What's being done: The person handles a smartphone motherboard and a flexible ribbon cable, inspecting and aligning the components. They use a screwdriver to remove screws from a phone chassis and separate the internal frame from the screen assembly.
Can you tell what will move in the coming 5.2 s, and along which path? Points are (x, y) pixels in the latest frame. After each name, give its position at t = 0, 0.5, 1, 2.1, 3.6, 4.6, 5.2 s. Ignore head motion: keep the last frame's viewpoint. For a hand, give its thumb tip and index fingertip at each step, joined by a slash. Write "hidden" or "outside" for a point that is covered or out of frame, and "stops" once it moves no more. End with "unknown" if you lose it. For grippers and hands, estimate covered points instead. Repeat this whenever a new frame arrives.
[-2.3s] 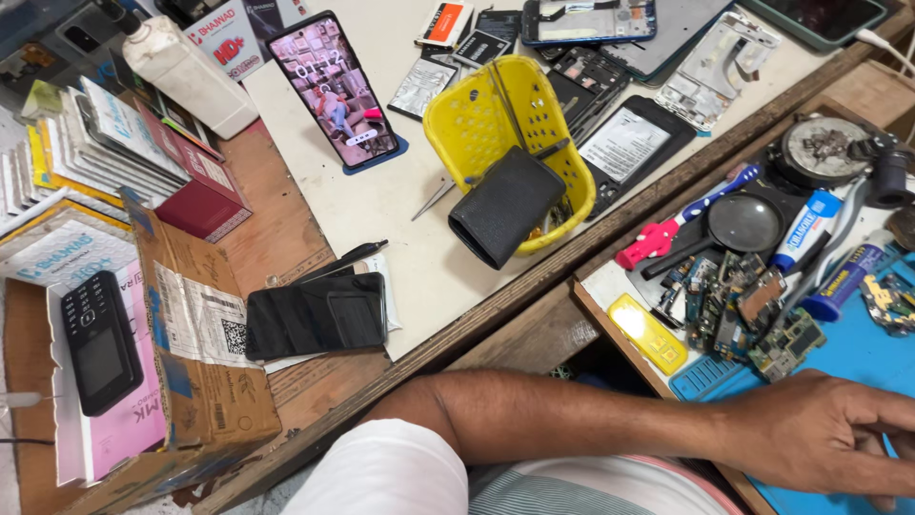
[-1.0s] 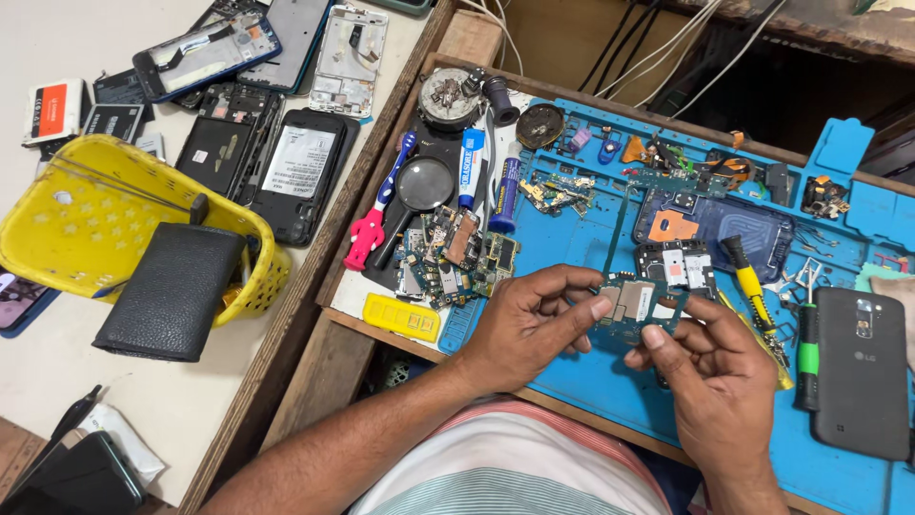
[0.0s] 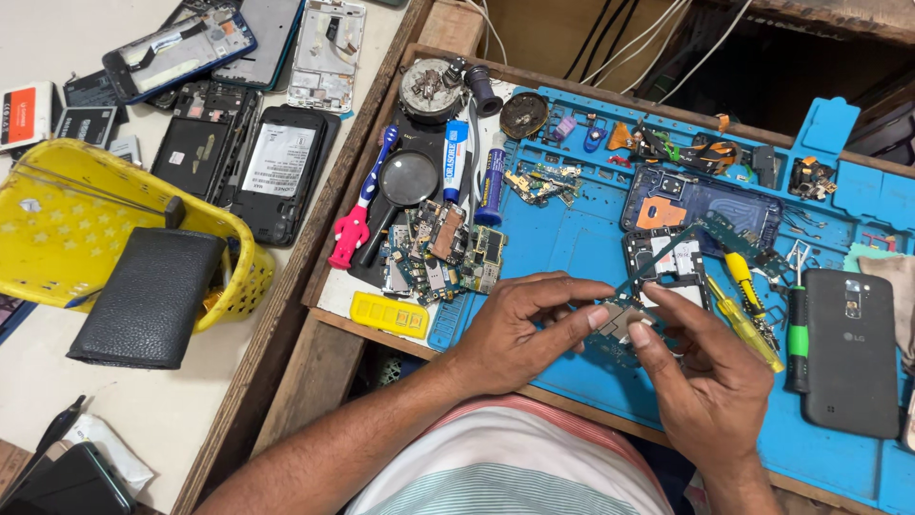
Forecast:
green phone motherboard with long thin arm: (626, 318) (625, 321) (628, 298) (649, 285) (661, 277) (604, 301) (604, 291)
left hand: (599, 322)/(613, 298) (601, 326)/(612, 305) (596, 313)/(595, 294) (579, 304)/(585, 293) (536, 251)/(545, 278) (573, 310)/(569, 285) (572, 293)/(581, 276)
right hand: (639, 334)/(655, 291) (635, 336)/(649, 305) (640, 332)/(656, 290) (674, 315)/(698, 262) (717, 304)/(693, 284) (595, 348)/(599, 314) (601, 356)/(648, 275)

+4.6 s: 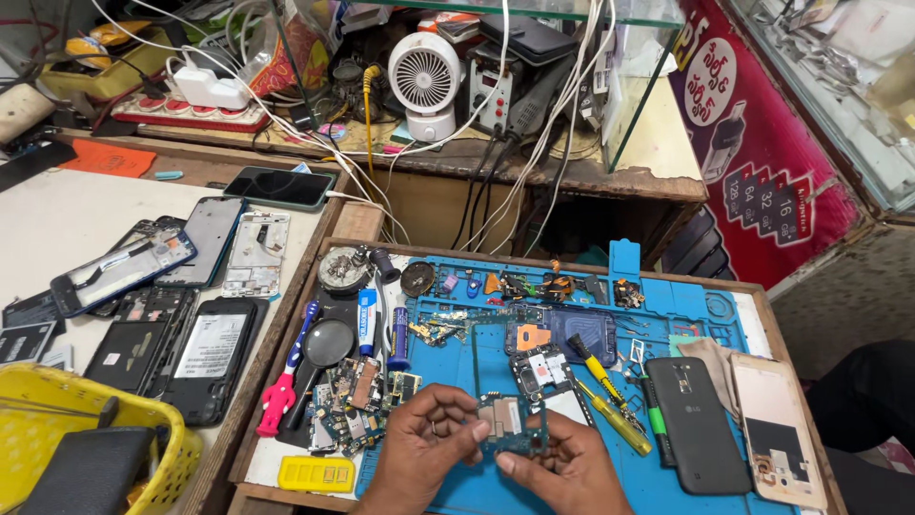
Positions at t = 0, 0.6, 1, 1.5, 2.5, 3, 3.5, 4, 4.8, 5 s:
green phone motherboard with long thin arm: (505, 415) (498, 405) (499, 408) (501, 411) (500, 413) (516, 396) (517, 398) (517, 402) (509, 430) (511, 431)
left hand: (478, 428)/(472, 406) (472, 412)/(480, 396) (472, 409)/(483, 392) (472, 410)/(484, 395) (458, 401)/(488, 398) (469, 408)/(493, 400) (482, 424)/(491, 418) (482, 427)/(489, 423) (493, 442)/(496, 428) (496, 445)/(498, 433)
right hand: (508, 461)/(508, 429) (508, 466)/(526, 385) (506, 459)/(527, 381) (505, 462)/(526, 388) (509, 460)/(531, 390) (519, 441)/(547, 377) (521, 448)/(548, 381) (522, 450)/(550, 382) (519, 445)/(530, 404) (520, 441)/(522, 412)

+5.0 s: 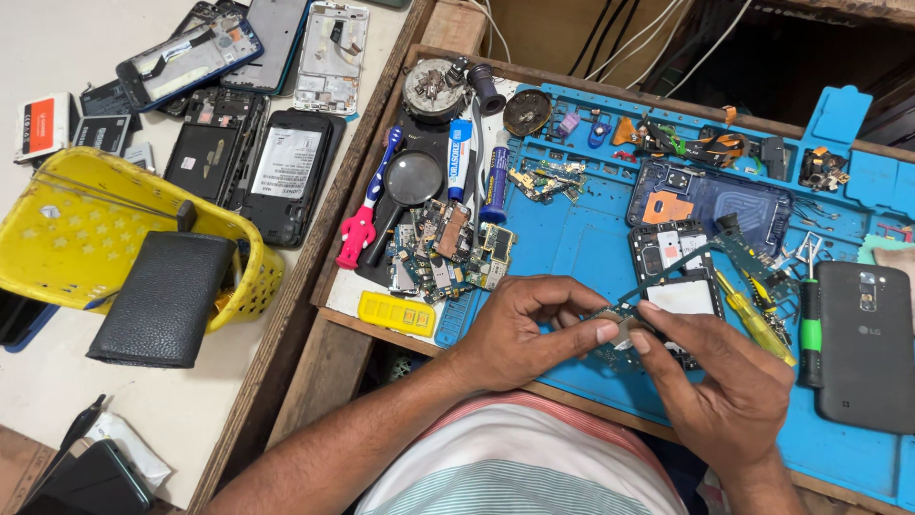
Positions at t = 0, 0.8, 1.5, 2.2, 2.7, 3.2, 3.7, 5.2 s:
green phone motherboard with long thin arm: (629, 323) (616, 320) (609, 330) (590, 250) (586, 252) (591, 237) (596, 232) (614, 244)
left hand: (607, 335)/(608, 321) (597, 325)/(596, 316) (596, 320)/(603, 301) (549, 272)/(553, 210) (557, 272)/(558, 213) (559, 279)/(560, 215) (561, 276)/(566, 218) (567, 280)/(575, 225)
right hand: (637, 336)/(651, 305) (670, 327)/(685, 321) (729, 297)/(744, 270) (608, 392)/(601, 374) (597, 384)/(594, 361) (612, 370)/(614, 331) (605, 372)/(614, 340) (595, 386)/(610, 347)

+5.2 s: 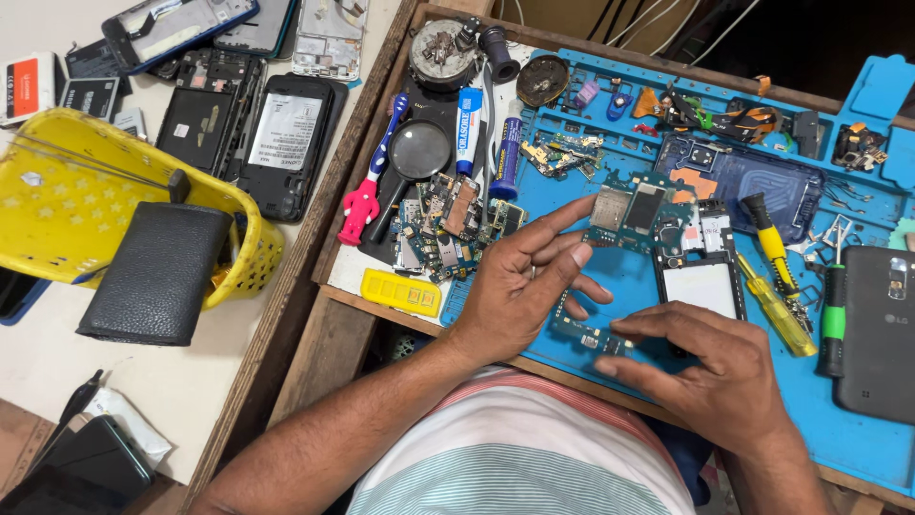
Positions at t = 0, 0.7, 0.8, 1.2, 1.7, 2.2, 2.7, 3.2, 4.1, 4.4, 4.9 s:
green phone motherboard with long thin arm: (632, 219) (662, 287) (655, 297) (657, 307) (665, 316) (659, 307) (663, 306) (671, 318) (652, 269) stops
left hand: (582, 257)/(591, 198) (616, 319)/(638, 274) (619, 319)/(638, 294) (618, 325)/(630, 318) (623, 348)/(640, 333) (623, 371)/(640, 321) (622, 360)/(641, 315) (614, 318)/(623, 317) (604, 283)/(610, 295) (608, 291)/(604, 309) (610, 292)/(599, 310)
right hand: (607, 367)/(623, 327) (699, 297)/(703, 265) (687, 306)/(688, 280) (690, 314)/(671, 303) (700, 308)/(674, 309) (687, 293)/(678, 259) (685, 309)/(694, 264) (671, 334)/(692, 292) (712, 295)/(697, 298) (710, 291)/(704, 280) (632, 326)/(705, 249)

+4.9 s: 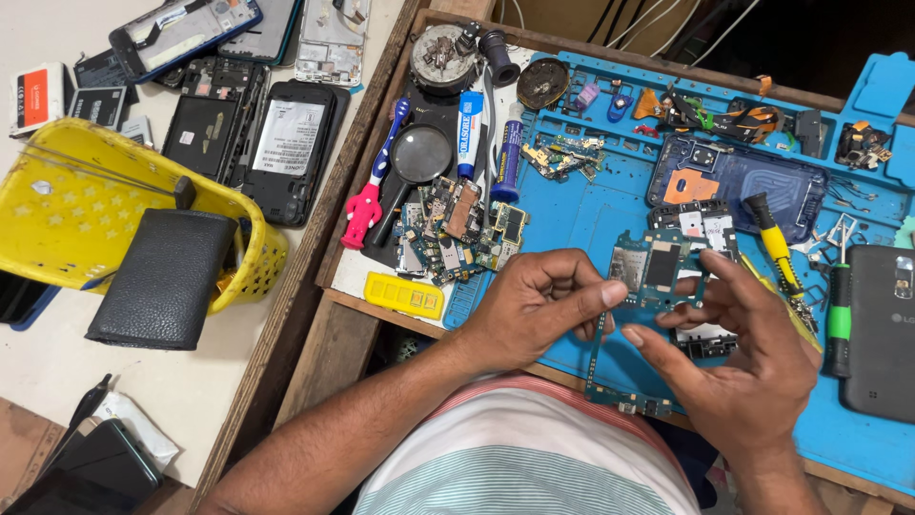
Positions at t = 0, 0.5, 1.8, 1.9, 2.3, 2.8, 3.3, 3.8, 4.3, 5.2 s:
green phone motherboard with long thin arm: (653, 273) (657, 279) (627, 235) (614, 216) (646, 195) (674, 181) (671, 202) (654, 193) (654, 183) (440, 173)
left hand: (611, 295)/(601, 313) (614, 303)/(604, 320) (588, 262)/(588, 283) (579, 250)/(583, 270) (592, 269)/(610, 263) (606, 292)/(623, 279) (605, 283)/(606, 301) (605, 290)/(608, 298) (601, 304)/(608, 284) (501, 278)/(487, 260)
right hand: (634, 329)/(706, 252) (638, 320)/(715, 251) (678, 311)/(697, 265) (659, 330)/(657, 301) (649, 342)/(648, 316) (664, 322)/(666, 302) (643, 342)/(647, 320) (647, 339)/(647, 318) (663, 331)/(679, 284) (777, 331)/(826, 303)

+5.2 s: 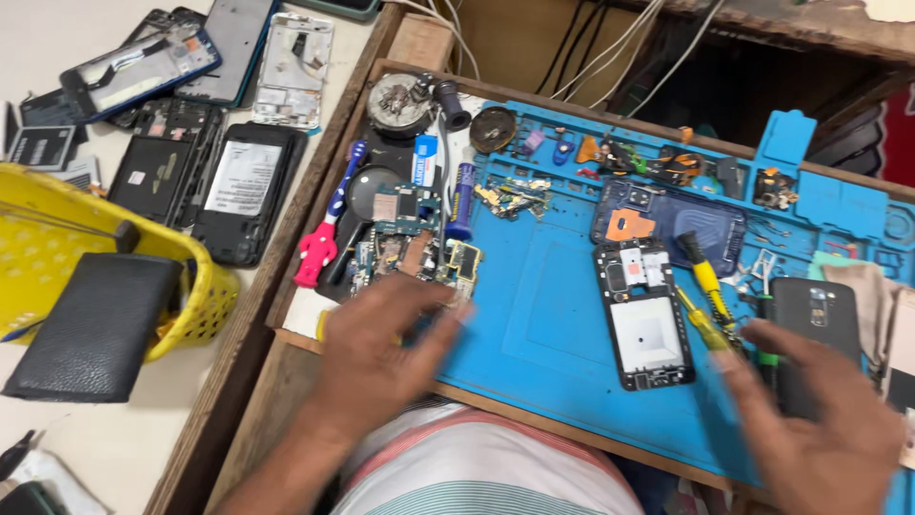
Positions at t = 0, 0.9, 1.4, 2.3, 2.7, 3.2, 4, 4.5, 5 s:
black phone chassis with silver panel: (643, 315) (658, 294) (641, 302) (621, 314) (625, 312) (624, 313) (587, 328) (549, 328) (542, 327)
translucent yellow screwdriver: (706, 326) (706, 326) (716, 328) (730, 307) (794, 312) (744, 307) (748, 335) (603, 362) (582, 346)
left hand: (461, 315)/(447, 297) (642, 333)/(640, 243) (611, 306)/(629, 269) (600, 301)/(611, 265) (604, 303)/(614, 265) (602, 303)/(610, 266) (576, 318)/(578, 284) (550, 370)/(531, 308) (551, 372)/(533, 305)
right hand: (717, 358)/(757, 331) (656, 392)/(683, 341) (699, 351)/(721, 336) (746, 338)/(759, 323) (808, 334)/(798, 301) (747, 330)/(752, 309) (744, 350)/(756, 321) (608, 381)/(608, 348) (600, 382)/(600, 365)

